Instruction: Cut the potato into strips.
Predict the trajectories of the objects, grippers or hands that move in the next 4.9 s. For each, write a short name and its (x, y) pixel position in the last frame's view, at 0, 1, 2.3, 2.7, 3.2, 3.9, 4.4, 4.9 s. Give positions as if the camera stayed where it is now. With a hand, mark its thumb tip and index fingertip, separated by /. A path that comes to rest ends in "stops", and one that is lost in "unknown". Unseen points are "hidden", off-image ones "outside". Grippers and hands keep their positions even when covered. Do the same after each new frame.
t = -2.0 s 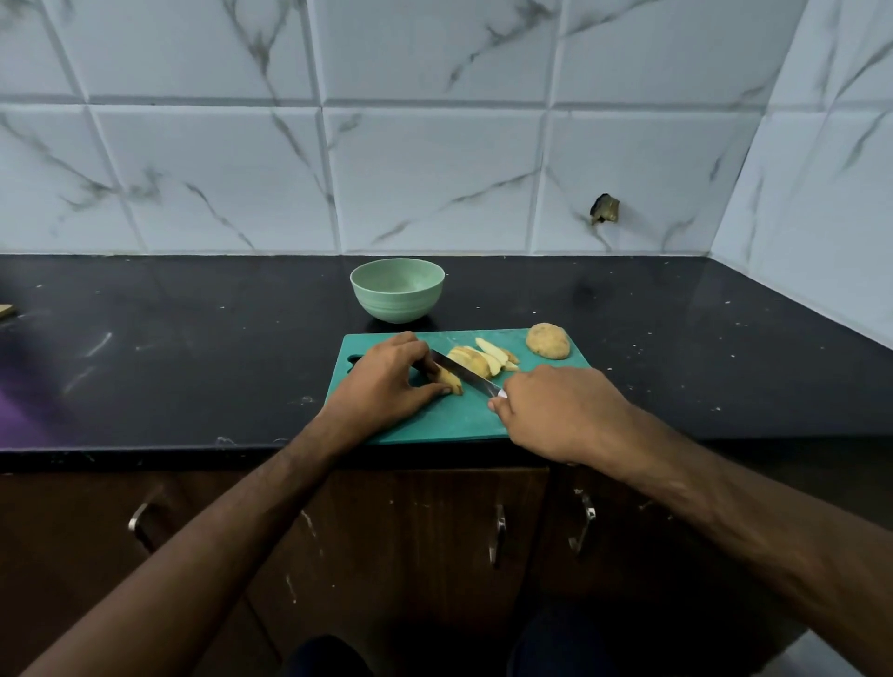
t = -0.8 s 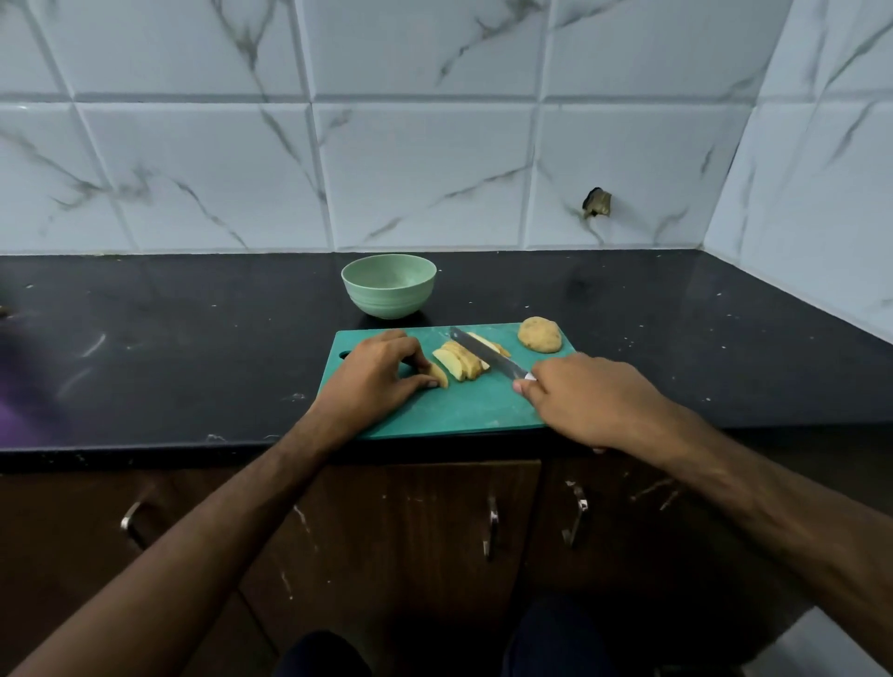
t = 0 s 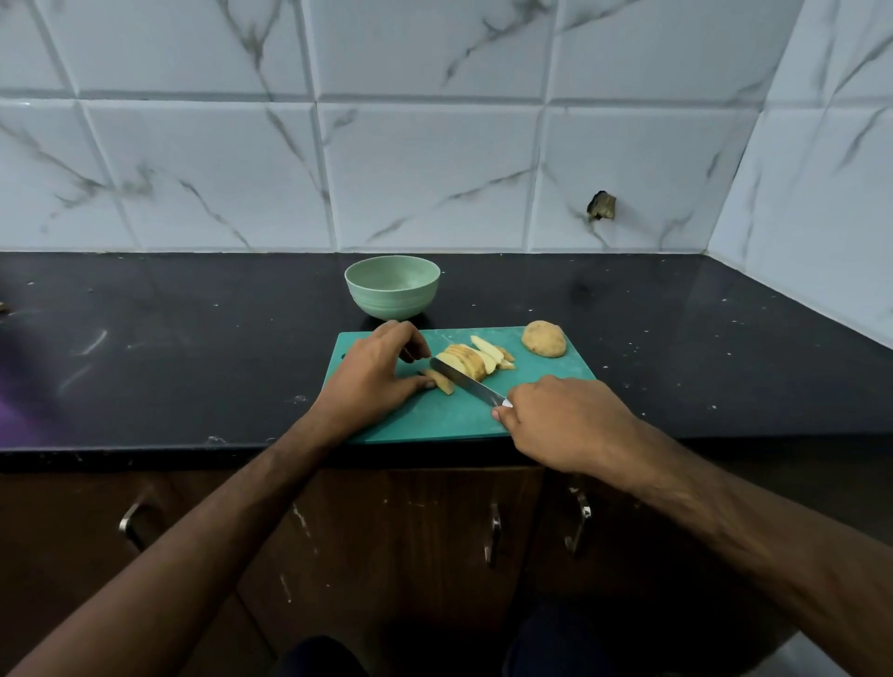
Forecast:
kitchen knife with black handle: (493, 398) (493, 397) (509, 410) (495, 419) (524, 392) (500, 407) (495, 410) (522, 431)
left hand: (434, 382)/(425, 357) (428, 380)/(435, 362) (430, 383)/(440, 369) (428, 369)/(440, 368) (428, 379)/(432, 374) (436, 378)/(439, 379) stops
right hand: (487, 403)/(518, 422) (489, 403)/(518, 420) (509, 422)/(545, 441) (493, 428)/(528, 443) (520, 395)/(562, 422) (493, 412)/(527, 438) (486, 418)/(522, 444) (522, 443)/(559, 465)

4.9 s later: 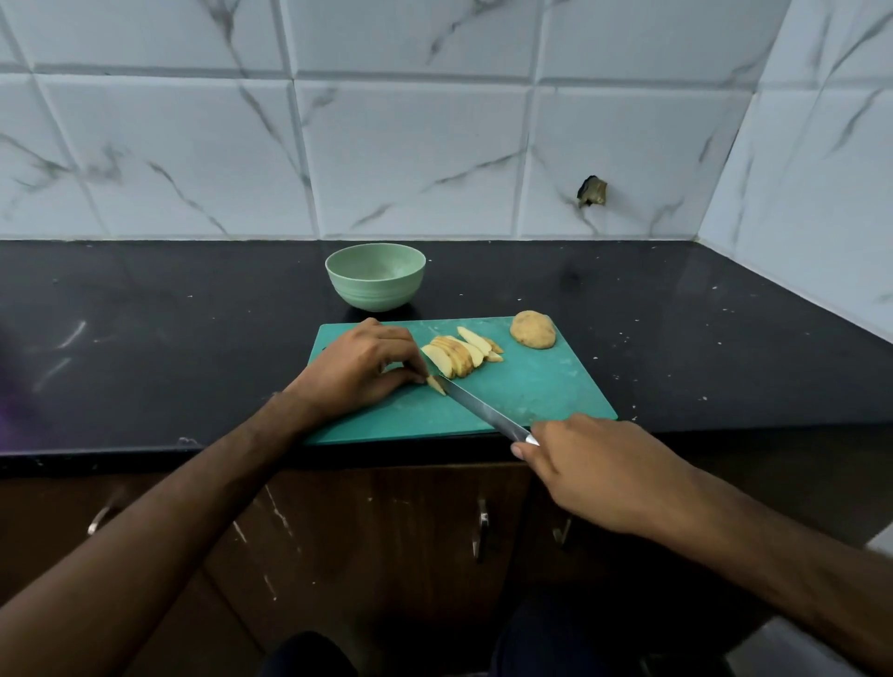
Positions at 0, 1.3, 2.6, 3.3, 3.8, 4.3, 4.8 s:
kitchen knife with black handle: (511, 429) (496, 390) (470, 411) (477, 411) (465, 406) (518, 425) (516, 403)
potato slice: (434, 384) (409, 377) (410, 381) (413, 381) (411, 383) (412, 377) (414, 374)
left hand: (422, 373)/(423, 375) (394, 377)/(397, 370) (401, 379)/(414, 343) (402, 378)/(412, 360) (402, 379)/(411, 356) (403, 375)/(406, 359) (408, 380)/(409, 368)
right hand: (511, 441)/(549, 464) (492, 391)/(521, 414) (467, 420)/(497, 426) (476, 416)/(508, 421) (462, 411)/(496, 420) (521, 435)/(555, 448) (513, 406)/(547, 436)

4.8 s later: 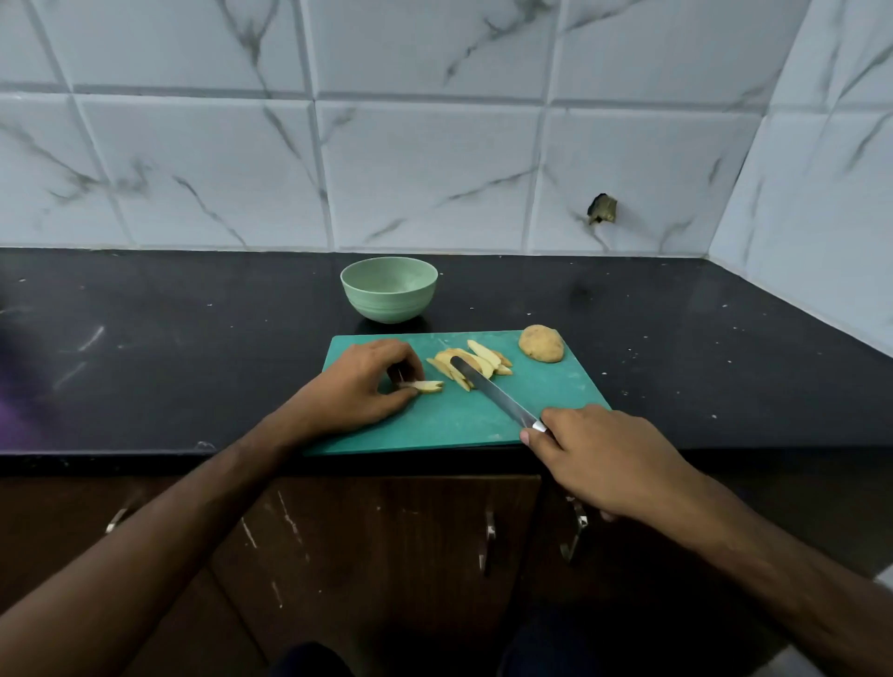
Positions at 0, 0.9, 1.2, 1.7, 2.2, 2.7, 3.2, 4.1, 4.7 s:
kitchen knife with black handle: (523, 416) (496, 419) (492, 420) (483, 423) (485, 427) (478, 406) (464, 420) (466, 410) (447, 413)
left hand: (418, 391)/(419, 379) (428, 391)/(422, 382) (427, 391)/(422, 382) (428, 391)/(423, 382) (426, 390)/(415, 385) (423, 399)/(410, 385) (421, 398)/(410, 391) (396, 379)/(396, 382) (407, 390)/(395, 392)
right hand: (520, 419)/(554, 449) (501, 419)/(529, 459) (489, 420)/(516, 456) (479, 425)/(506, 456) (481, 430)/(510, 462) (477, 411)/(505, 442) (460, 425)/(485, 451) (466, 412)/(492, 443) (448, 416)/(479, 451)

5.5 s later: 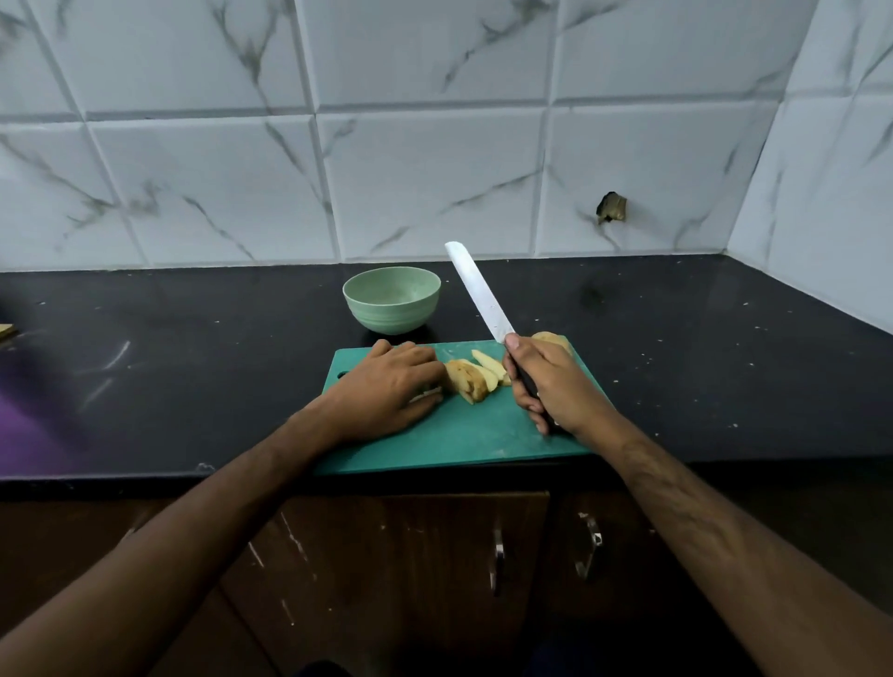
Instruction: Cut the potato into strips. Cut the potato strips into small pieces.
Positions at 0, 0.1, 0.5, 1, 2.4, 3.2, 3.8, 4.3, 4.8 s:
kitchen knife with black handle: (498, 324) (497, 325) (495, 327) (496, 326) (522, 449) (498, 447) (482, 445) (481, 453) (478, 454)
potato strip: hidden hidden (432, 383) (438, 384) (429, 418) stops
left hand: (441, 394)/(444, 388) (434, 387)/(432, 382) (431, 364)/(430, 357) (437, 380)/(439, 375) (423, 423)/(436, 413) (421, 424)/(431, 412) (421, 424)/(419, 419) (422, 426)/(411, 425) (403, 419)/(405, 415)
right hand: (507, 335)/(512, 377) (507, 336)/(512, 378) (505, 339)/(509, 380) (506, 337)/(511, 377) (522, 454)/(563, 492) (493, 451)/(525, 471) (481, 450)/(511, 465) (478, 460)/(511, 487) (475, 457)/(512, 486)

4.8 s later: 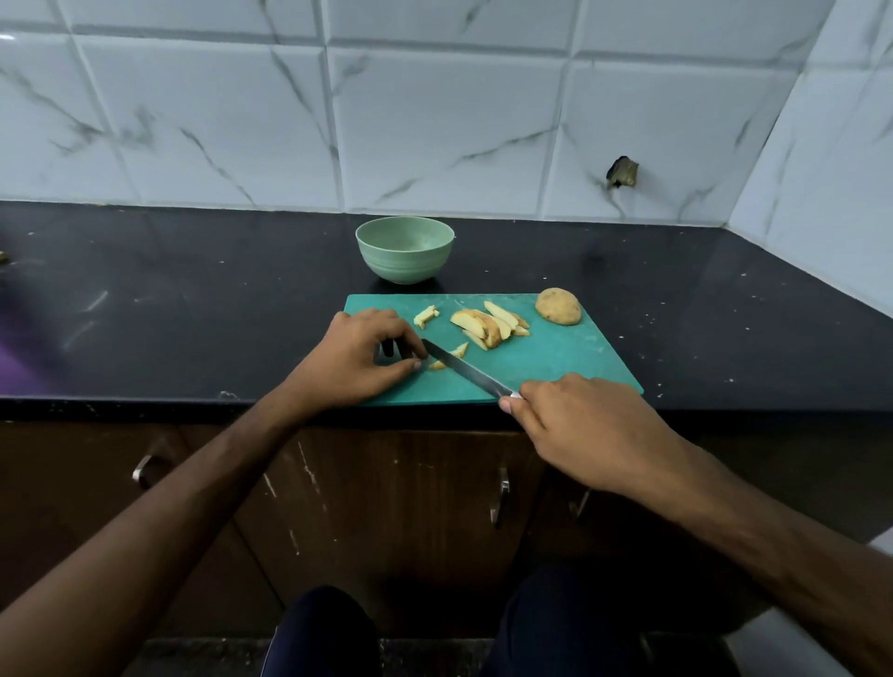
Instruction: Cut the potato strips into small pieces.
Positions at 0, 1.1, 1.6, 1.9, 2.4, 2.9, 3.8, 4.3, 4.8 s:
kitchen knife with black handle: (500, 389) (507, 274) (509, 275) (510, 276) (510, 277) (511, 275) (512, 275) (512, 276) (507, 288)
left hand: (423, 358)/(424, 355) (438, 342)/(449, 337) (459, 346)/(459, 342) (453, 331)/(460, 326) (465, 341)/(473, 334) (467, 344)/(479, 336) (439, 340)/(451, 328) (435, 335)/(448, 331) (442, 354)/(452, 348)
right hand: (497, 392)/(530, 420) (517, 284)/(518, 325) (517, 284)/(516, 325) (519, 285)/(516, 325) (519, 284)/(516, 325) (520, 284)/(515, 324) (521, 283)/(518, 325) (520, 284)/(521, 324) (515, 292)/(527, 336)

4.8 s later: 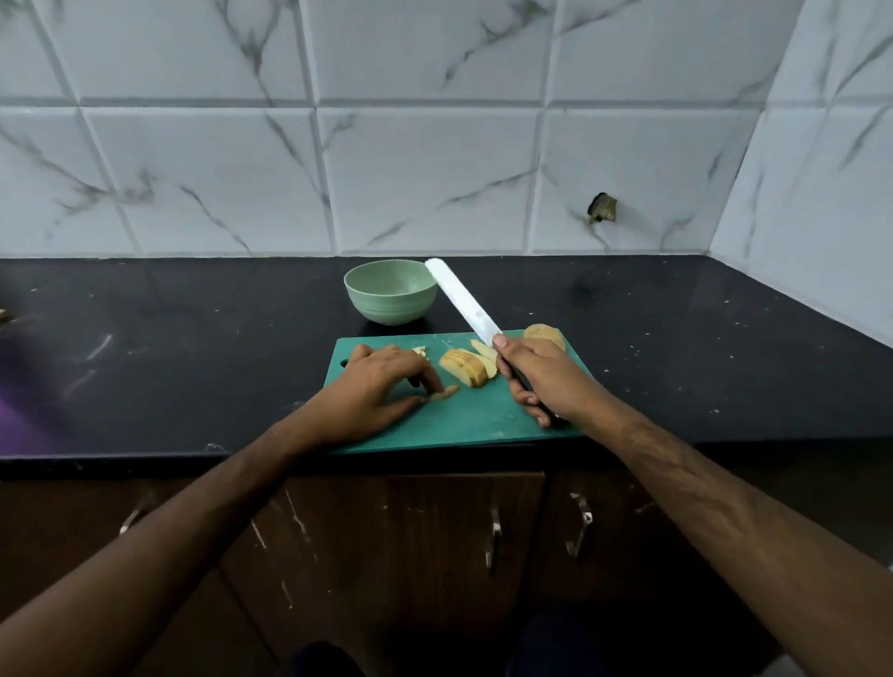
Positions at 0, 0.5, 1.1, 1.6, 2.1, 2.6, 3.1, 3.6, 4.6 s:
kitchen knife with black handle: (487, 329) (513, 408) (516, 398) (494, 418) (496, 423) (491, 422) (479, 402) (485, 435) (518, 305)
left hand: (427, 396)/(437, 390) (427, 398)/(440, 387) (430, 398)/(440, 387) (429, 398)/(439, 387) (429, 399)/(435, 390) (430, 397)/(431, 390) (429, 396)/(426, 390) (427, 400)/(423, 397) (446, 398)/(463, 391)
right hand: (495, 333)/(508, 376) (517, 409)/(549, 448) (519, 403)/(544, 436) (494, 421)/(522, 451) (497, 428)/(526, 454) (489, 423)/(519, 450) (479, 405)/(511, 440) (480, 436)/(507, 460) (524, 314)/(524, 352)

